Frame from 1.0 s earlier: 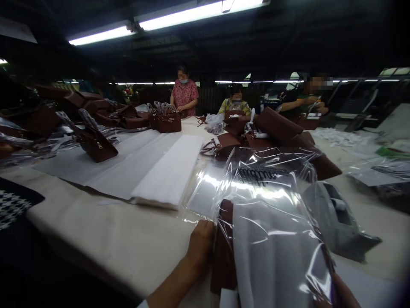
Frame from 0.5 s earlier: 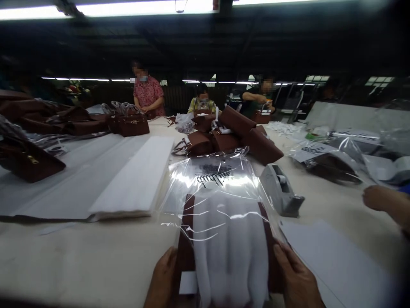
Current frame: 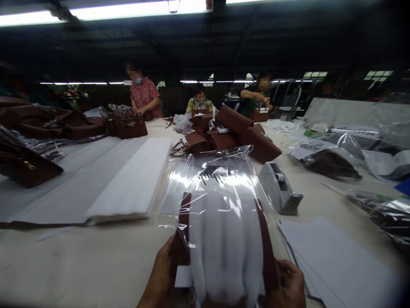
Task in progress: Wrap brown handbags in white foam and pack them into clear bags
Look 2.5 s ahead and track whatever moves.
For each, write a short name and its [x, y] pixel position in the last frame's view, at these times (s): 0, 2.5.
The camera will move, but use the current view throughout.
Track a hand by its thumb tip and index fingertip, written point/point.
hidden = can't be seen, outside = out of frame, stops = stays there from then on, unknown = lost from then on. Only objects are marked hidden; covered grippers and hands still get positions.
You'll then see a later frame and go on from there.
clear plastic bag: [219, 210] [212, 197]
left hand: [180, 235]/[188, 225] [172, 232]/[173, 243]

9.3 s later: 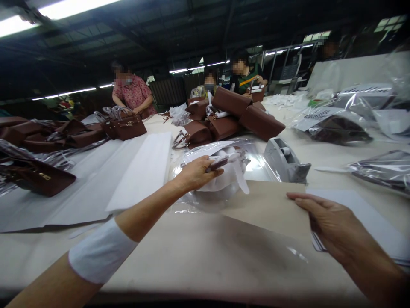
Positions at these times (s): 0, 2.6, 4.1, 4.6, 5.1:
foam-wrapped brown handbag: [215, 175] [250, 226] hidden hidden hidden
clear plastic bag: [215, 184] [247, 224] hidden hidden hidden
left hand: [224, 170]/[219, 174] [210, 203]/[222, 205] [225, 191]/[226, 199] [226, 165]/[225, 170] [210, 143]/[210, 144]

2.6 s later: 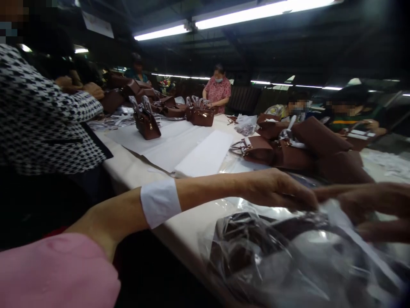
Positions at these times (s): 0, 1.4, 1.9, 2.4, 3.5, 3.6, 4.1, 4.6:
foam-wrapped brown handbag: [301, 261] hidden hidden hidden hidden hidden hidden outside
clear plastic bag: [295, 257] hidden hidden hidden hidden hidden hidden outside
brown handbag with gold fittings: [259, 150] [259, 150] [259, 150] [259, 150] [258, 148] [257, 148] [268, 150] [303, 224]
left hand: [304, 214]/[315, 222] [280, 215]/[276, 222] [284, 193]/[280, 197] [273, 164]/[272, 165] [240, 147]/[238, 144] [241, 148]/[239, 146] [268, 131]/[266, 129] [318, 262]/[314, 237]

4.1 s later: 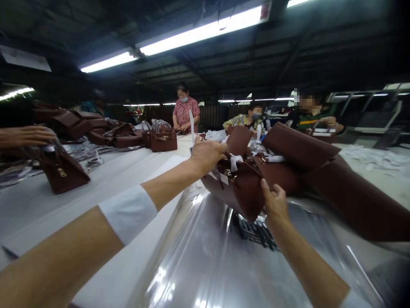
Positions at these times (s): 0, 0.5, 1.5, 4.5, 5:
white foam strip: [135, 240] [135, 240] [135, 240] [123, 201] outside

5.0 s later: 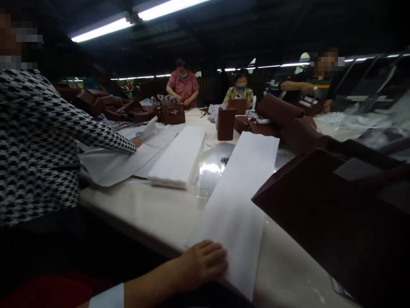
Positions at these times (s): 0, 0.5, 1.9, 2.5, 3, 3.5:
brown handbag with gold fittings: hidden [233, 235] hidden hidden [240, 225] [238, 225]
white foam strip: [237, 201] [258, 174] [254, 167] [246, 149] [255, 179] [252, 177]
left hand: [221, 275]/[226, 270] [207, 274]/[217, 268] [223, 139]/[221, 139] [255, 122]/[255, 127] [214, 196]/[217, 185] [230, 193]/[227, 182]

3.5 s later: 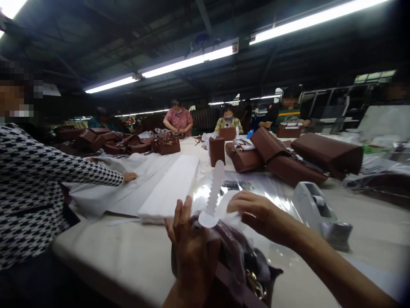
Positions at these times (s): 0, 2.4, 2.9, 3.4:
brown handbag with gold fittings: [231, 269] [232, 257] [234, 257] [236, 256]
white foam strip: [234, 214] [243, 187] [244, 176] [234, 185]
left hand: [216, 232]/[212, 220] [238, 272]/[232, 273] [272, 200]/[271, 196] [229, 207]/[228, 210]

